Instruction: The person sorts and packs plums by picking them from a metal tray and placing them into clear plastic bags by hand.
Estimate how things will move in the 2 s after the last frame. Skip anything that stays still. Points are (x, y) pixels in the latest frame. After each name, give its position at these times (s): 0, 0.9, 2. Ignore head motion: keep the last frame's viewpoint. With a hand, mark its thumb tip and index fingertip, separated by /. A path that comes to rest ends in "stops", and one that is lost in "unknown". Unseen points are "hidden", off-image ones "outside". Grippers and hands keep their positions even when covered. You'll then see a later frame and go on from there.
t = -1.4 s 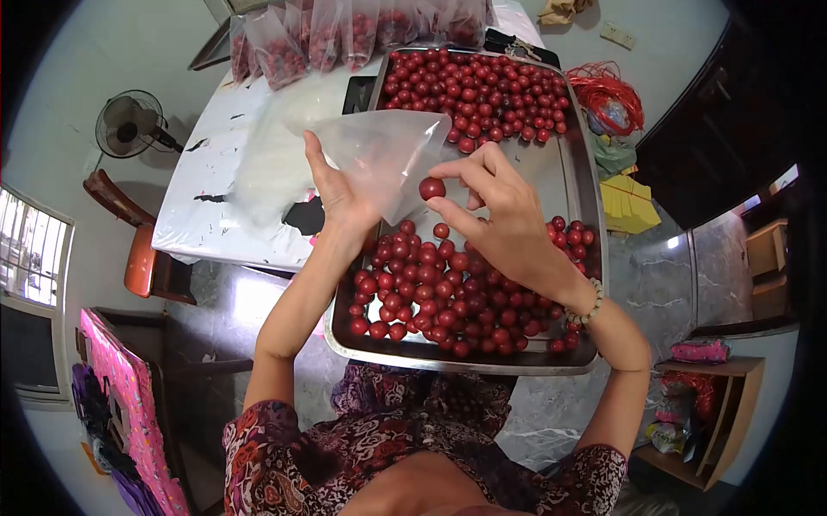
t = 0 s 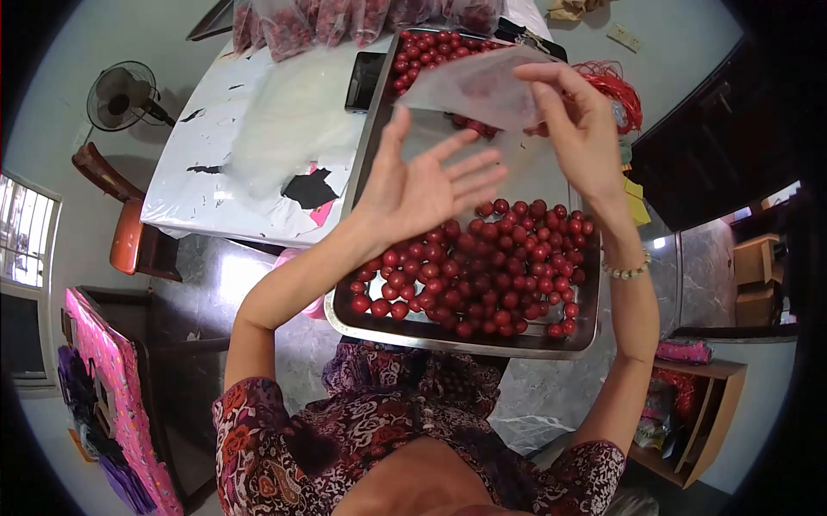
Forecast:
clear plastic bag: (478, 88) (414, 123) (372, 110)
left hand: (402, 104)/(479, 133) (394, 129)/(398, 100) (386, 142)/(310, 75)
right hand: (537, 90)/(517, 77) (454, 55)/(435, 68) (487, 207)/(486, 197)

